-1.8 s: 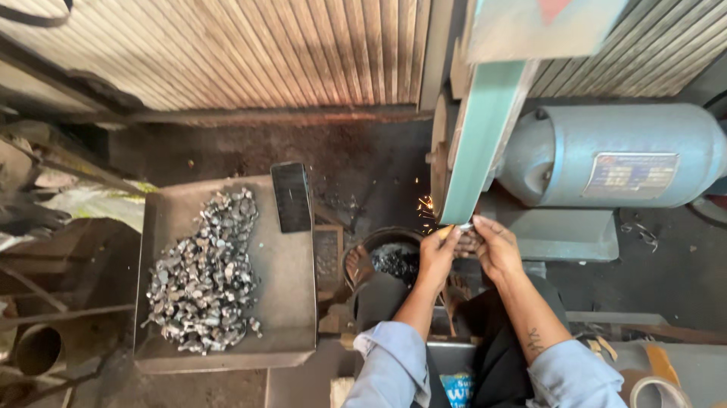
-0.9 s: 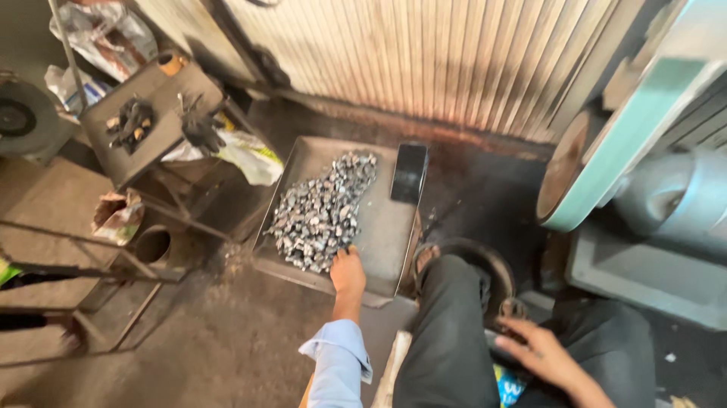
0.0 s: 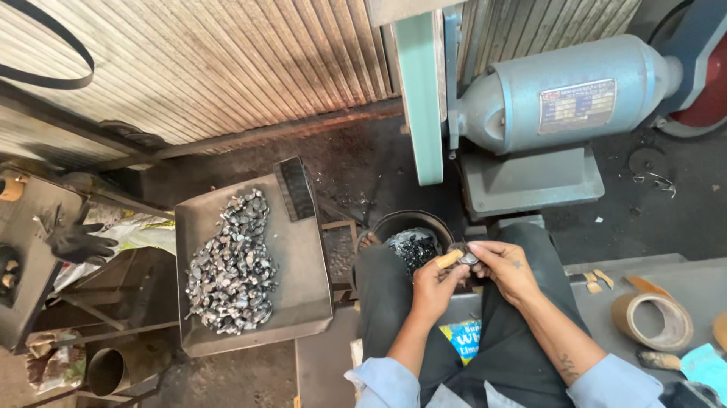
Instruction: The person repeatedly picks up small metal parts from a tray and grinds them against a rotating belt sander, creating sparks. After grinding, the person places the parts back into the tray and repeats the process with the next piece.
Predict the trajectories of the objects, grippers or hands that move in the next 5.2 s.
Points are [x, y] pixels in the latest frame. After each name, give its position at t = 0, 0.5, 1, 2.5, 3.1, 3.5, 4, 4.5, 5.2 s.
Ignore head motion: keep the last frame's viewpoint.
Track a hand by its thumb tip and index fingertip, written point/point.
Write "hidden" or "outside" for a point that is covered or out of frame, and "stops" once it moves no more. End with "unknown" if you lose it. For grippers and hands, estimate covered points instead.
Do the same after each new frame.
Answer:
small metal part: [467, 257] [451, 190] [455, 182] hidden hidden hidden hidden hidden hidden
small metal part: hidden hidden hidden [459, 255] [453, 181] [453, 183] hidden hidden hidden
small metal part: hidden hidden hidden hidden hidden hidden hidden [452, 254] [453, 182]
left hand: [465, 268]/[462, 256] [444, 195]/[452, 195] [452, 183]/[459, 182] [449, 258]/[454, 254] [446, 186]/[454, 186] [441, 188]/[439, 184] [296, 230]/[293, 233] [434, 258]/[441, 253] [448, 189]/[455, 189]
right hand: [478, 247]/[469, 245] [463, 181]/[456, 178] [467, 176]/[461, 178] [474, 249]/[466, 238] [463, 172]/[459, 170] [468, 177]/[461, 175] [435, 278]/[427, 259] [463, 247]/[455, 235] [463, 170]/[457, 169]

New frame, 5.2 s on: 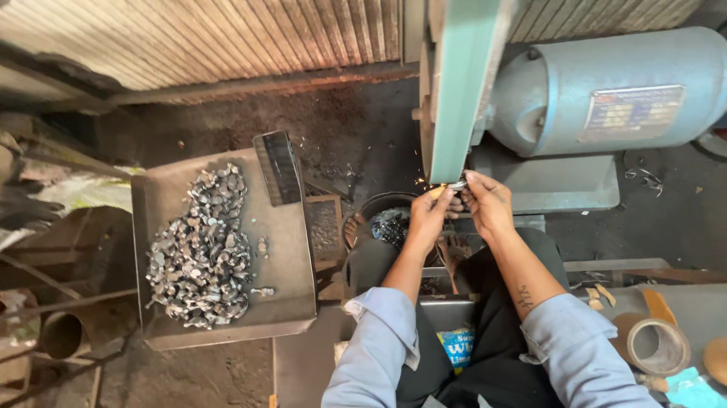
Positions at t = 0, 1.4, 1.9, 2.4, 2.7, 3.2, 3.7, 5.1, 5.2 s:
small metal part: hidden [455, 274] [465, 232] [456, 185] [461, 192] hidden hidden hidden hidden
small metal part: hidden hidden hidden hidden hidden [291, 269] [456, 264] [463, 226] [448, 237]
left hand: [450, 192]/[457, 191] [449, 277]/[451, 257] [455, 242]/[461, 236] [449, 189]/[458, 189] [434, 211]/[423, 196] [299, 271]/[287, 258] [453, 277]/[451, 256] [451, 239]/[445, 218] [435, 253]/[422, 226]
right hand: [470, 175]/[464, 171] [459, 303]/[460, 285] [483, 227]/[470, 217] [471, 176]/[460, 172] [486, 189]/[485, 178] [421, 301]/[414, 275] [469, 258]/[465, 246] [483, 221]/[475, 202] [473, 233]/[470, 210]

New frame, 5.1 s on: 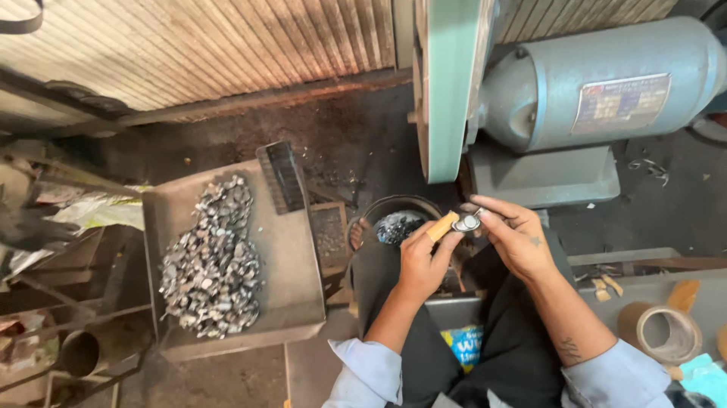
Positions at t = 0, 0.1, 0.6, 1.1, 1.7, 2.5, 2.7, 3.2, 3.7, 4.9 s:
small metal part: [468, 222] [453, 234] hidden hidden hidden hidden hidden hidden hidden hidden
small metal part: hidden hidden hidden [416, 268] [466, 240] [464, 185] hidden hidden hidden hidden
small metal part: hidden hidden hidden hidden hidden hidden hidden [360, 260] [467, 267] [463, 185]
left hand: [457, 235]/[450, 215] [441, 250]/[427, 225] [245, 269]/[234, 266] [411, 273]/[405, 254] [458, 249]/[459, 238] [443, 192]/[445, 184] [314, 235]/[312, 225] [355, 263]/[350, 238] [469, 283]/[464, 258] [457, 189]/[466, 187]
right hand: [488, 217]/[478, 198] [478, 229]/[474, 206] [448, 294]/[442, 272] [428, 279]/[422, 246] [485, 238]/[473, 225] [483, 187]/[479, 173] [491, 221]/[490, 202] [435, 288]/[424, 262] [483, 256]/[474, 248] [479, 178]/[470, 174]

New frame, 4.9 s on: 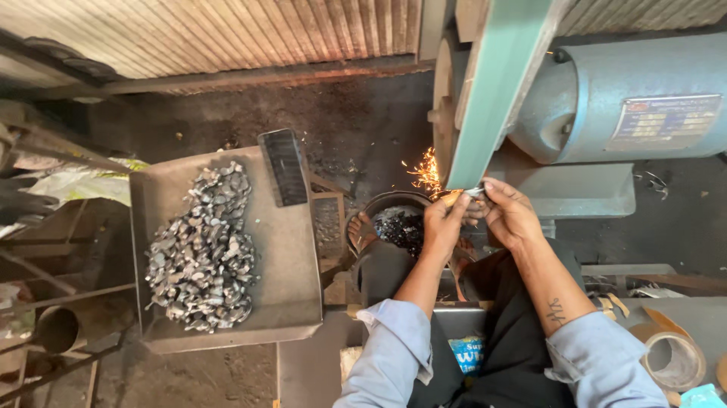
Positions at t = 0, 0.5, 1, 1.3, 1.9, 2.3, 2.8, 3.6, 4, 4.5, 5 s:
small metal part: hidden hidden [429, 272] [485, 282] [475, 188] hidden hidden hidden hidden hidden hidden
small metal part: hidden hidden hidden hidden hidden hidden hidden [478, 232] [475, 189] hidden hidden
left hand: [467, 196]/[476, 194] [249, 234]/[237, 229] [415, 271]/[419, 261] [478, 295]/[484, 283] [466, 194]/[475, 194] [422, 215]/[413, 206] [255, 241]/[247, 227] [470, 243]/[476, 236] [468, 195]/[476, 193] [350, 218]/[351, 205] [353, 251]/[361, 238]
right hand: [491, 186]/[482, 180] [482, 260]/[478, 239] [452, 291]/[451, 262] [500, 276]/[492, 261] [491, 179]/[484, 176] [512, 204]/[510, 190] [437, 316]/[427, 288] [497, 226]/[487, 217] [491, 181]/[482, 178] [513, 217]/[507, 202] [439, 298]/[433, 264]

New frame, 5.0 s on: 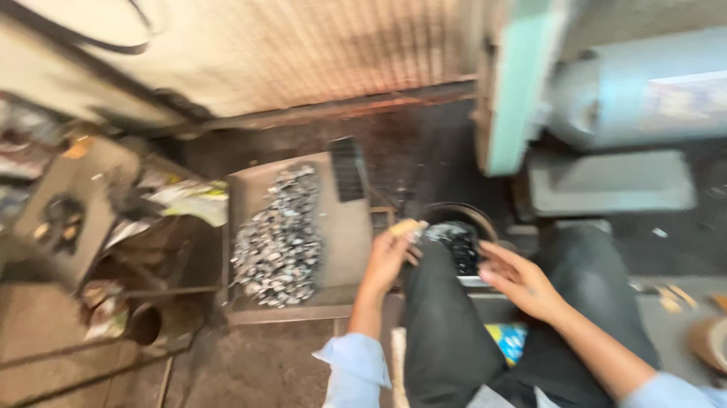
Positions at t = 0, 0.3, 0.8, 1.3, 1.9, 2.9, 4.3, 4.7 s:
small metal part: [417, 231] [515, 273] [526, 207] [520, 185] hidden hidden hidden hidden
small metal part: hidden hidden hidden hidden hidden [381, 232] [520, 186] hidden
left hand: [406, 236]/[414, 227] [502, 262]/[515, 274] [514, 214]/[521, 210] [512, 189]/[521, 187] [316, 233]/[314, 230] [376, 235]/[375, 225] [512, 190]/[522, 190] [488, 205]/[478, 195]
right hand: [488, 277]/[481, 247] [533, 269]/[523, 254] [543, 200]/[536, 194] [535, 174]/[531, 173] [513, 265]/[507, 254] [476, 299]/[469, 280] [536, 180]/[531, 177] [554, 191]/[554, 179]

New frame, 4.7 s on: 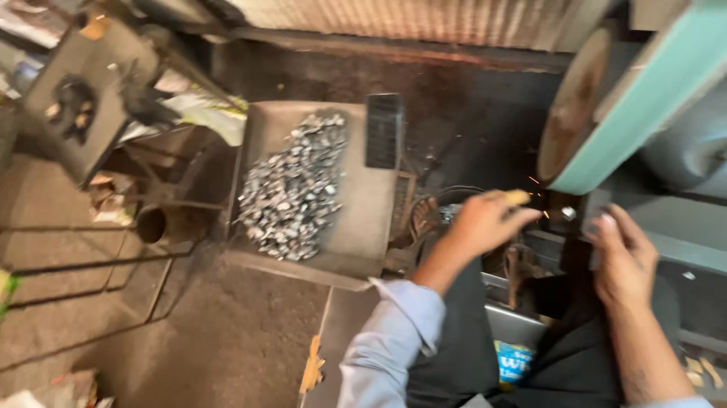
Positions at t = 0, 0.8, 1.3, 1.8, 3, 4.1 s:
small metal part: hidden [525, 282] [556, 262] [565, 200] hidden hidden
left hand: [526, 218]/[517, 202] [528, 281]/[532, 252] [540, 265]/[546, 260] [553, 203]/[563, 206] [328, 209]/[330, 202] [562, 204]/[571, 205]
right hand: [606, 222]/[610, 207] [527, 295]/[545, 260] [581, 264]/[575, 252] [585, 196]/[583, 193] [496, 326]/[497, 298] [592, 198]/[586, 190]

